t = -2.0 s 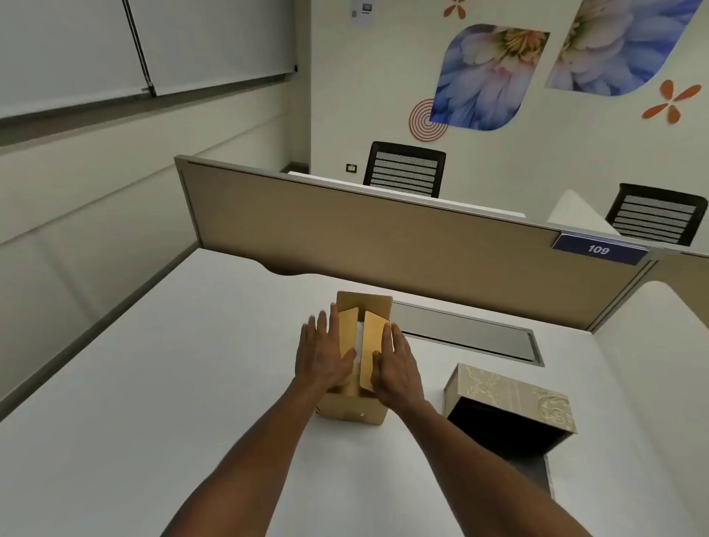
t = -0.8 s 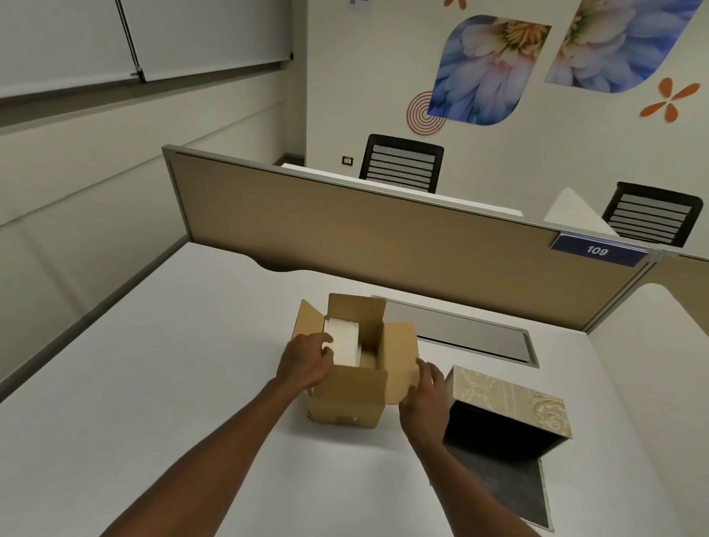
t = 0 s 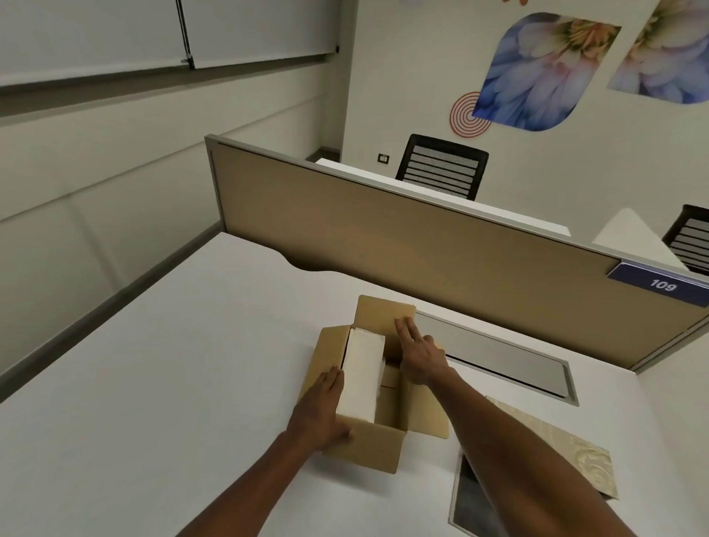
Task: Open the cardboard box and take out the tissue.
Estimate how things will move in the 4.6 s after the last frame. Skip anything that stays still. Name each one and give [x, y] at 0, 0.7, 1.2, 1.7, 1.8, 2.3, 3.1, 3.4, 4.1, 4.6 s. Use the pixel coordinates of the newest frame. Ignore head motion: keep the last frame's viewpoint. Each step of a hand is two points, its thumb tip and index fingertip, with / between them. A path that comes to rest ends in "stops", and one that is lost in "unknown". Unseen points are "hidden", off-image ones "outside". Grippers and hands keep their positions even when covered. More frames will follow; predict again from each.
stack of white tissues: [361, 374] [361, 374] [358, 365] [357, 366] [357, 365] [358, 366] [357, 366] [356, 367] [357, 360] [387, 364]
left hand: [357, 428]/[340, 364] [353, 425]/[339, 364] [350, 424]/[338, 364] [352, 423]/[338, 363] [352, 423]/[338, 363] [352, 426]/[338, 365] [353, 424]/[337, 364] [353, 423]/[337, 363] [356, 426]/[340, 362] [382, 329]/[366, 325]
right hand: [407, 362]/[398, 319] [389, 359]/[397, 336] [365, 356]/[381, 370] [348, 354]/[369, 380] [347, 355]/[368, 379] [351, 358]/[378, 373] [352, 363]/[375, 367] [354, 364]/[377, 367] [355, 361]/[387, 352] [390, 356]/[383, 356]

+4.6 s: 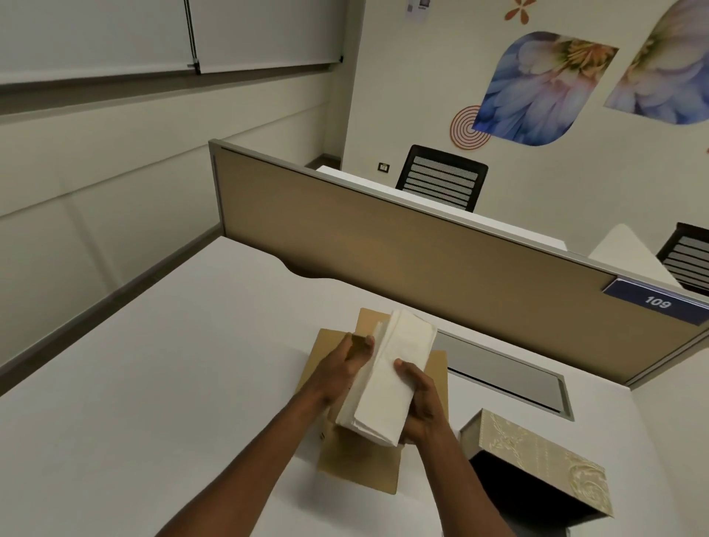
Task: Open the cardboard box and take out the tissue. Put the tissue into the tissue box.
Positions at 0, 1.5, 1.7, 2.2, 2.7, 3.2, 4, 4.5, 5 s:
stack of white tissues: [388, 376] [448, 446] [472, 474] [545, 533] outside outside outside outside outside
left hand: [382, 339]/[365, 335] [447, 459]/[426, 430] [462, 490]/[451, 464] [509, 510]/[469, 478] outside/[460, 500] outside/[438, 519] outside outside outside
right hand: [388, 367]/[381, 366] [467, 413]/[451, 412] [493, 436]/[475, 435] [582, 532]/[592, 527] outside outside outside outside outside

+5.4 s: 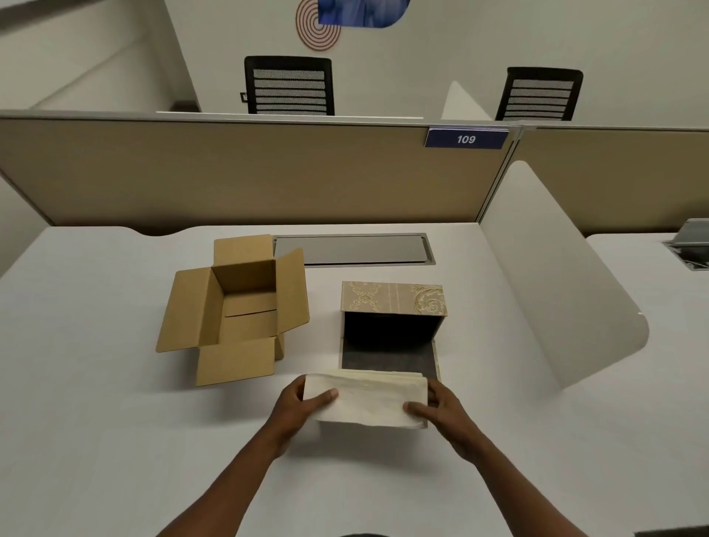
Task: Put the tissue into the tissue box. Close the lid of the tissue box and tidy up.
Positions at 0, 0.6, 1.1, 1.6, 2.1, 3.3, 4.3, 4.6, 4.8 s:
stack of white tissues: [367, 399] [372, 400] [388, 362] [389, 351] stops
beige patterned tissue box: [392, 322] [392, 322] [392, 322] [392, 322] [392, 322] [392, 322] [393, 303] [392, 304] [393, 309]
left hand: [338, 396]/[327, 381] [342, 386]/[331, 385] [360, 348]/[350, 351] [361, 333]/[335, 337] [368, 332]/[348, 338] [368, 340]/[350, 337] [402, 386]/[393, 338] [398, 393]/[392, 340] [398, 394]/[391, 339]
right hand: [402, 411]/[410, 388] [405, 380]/[410, 384] [423, 350]/[423, 353] [431, 338]/[440, 357] [423, 334]/[440, 336] [423, 341]/[435, 346] [393, 301]/[408, 275] [386, 308]/[399, 281] [385, 316]/[399, 288]

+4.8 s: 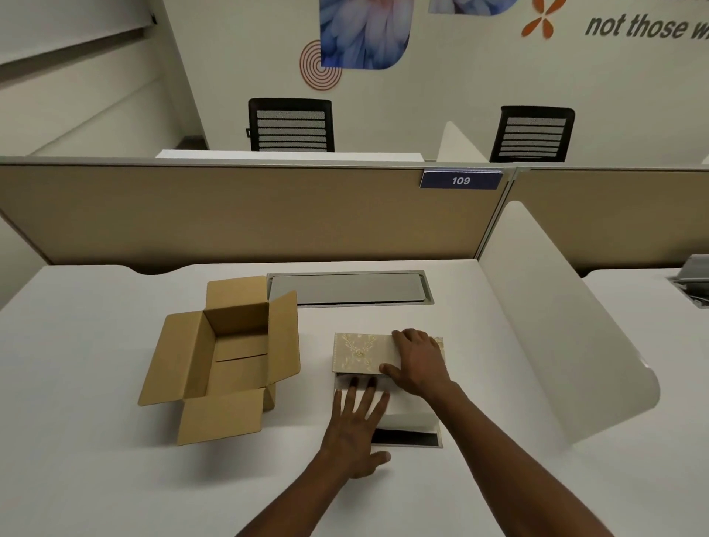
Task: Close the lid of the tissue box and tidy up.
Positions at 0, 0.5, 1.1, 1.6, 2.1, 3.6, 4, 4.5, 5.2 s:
stack of white tissues: [385, 403] [390, 416] [392, 418] [394, 423] [391, 433] hidden hidden hidden hidden
beige patterned tissue box: [388, 359] [388, 379] [388, 379] [389, 386] [388, 396] [391, 407] stops
left hand: [394, 452]/[387, 390] [391, 456]/[385, 397] [386, 445]/[387, 393] [376, 460]/[385, 409] [359, 478]/[354, 454] [369, 433]/[378, 398] [365, 437]/[371, 413] [363, 433]/[371, 411] [349, 459]/[364, 427]
right hand: [380, 365]/[395, 333] [378, 395]/[390, 354] [370, 388]/[384, 367] [371, 395]/[386, 373] [364, 410]/[361, 364] [366, 434]/[375, 394] [369, 438]/[386, 404] [384, 442]/[408, 424] [398, 447]/[415, 412]

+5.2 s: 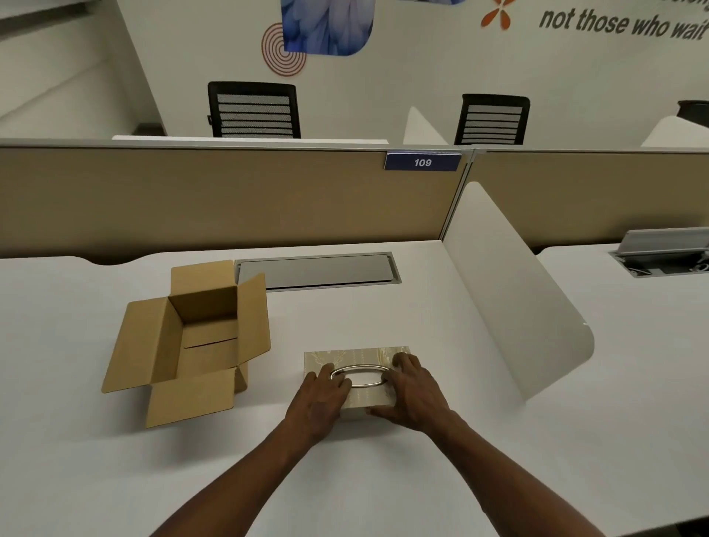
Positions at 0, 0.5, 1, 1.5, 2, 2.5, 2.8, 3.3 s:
beige patterned tissue box: [359, 380] [359, 380] [360, 382] [360, 380] [364, 374] [364, 367] stops
left hand: [322, 429]/[335, 399] [336, 426]/[335, 368] [333, 378]/[322, 374] [330, 385]/[317, 373] [335, 377]/[324, 363] [337, 395]/[319, 365] [337, 392]/[321, 368] [348, 364]/[321, 327]
right hand: [368, 412]/[384, 381] [373, 412]/[384, 378] [399, 374]/[399, 374] [399, 377]/[398, 376] [402, 368]/[402, 367] [395, 381]/[402, 365] [394, 381]/[401, 368] [374, 359]/[399, 321]

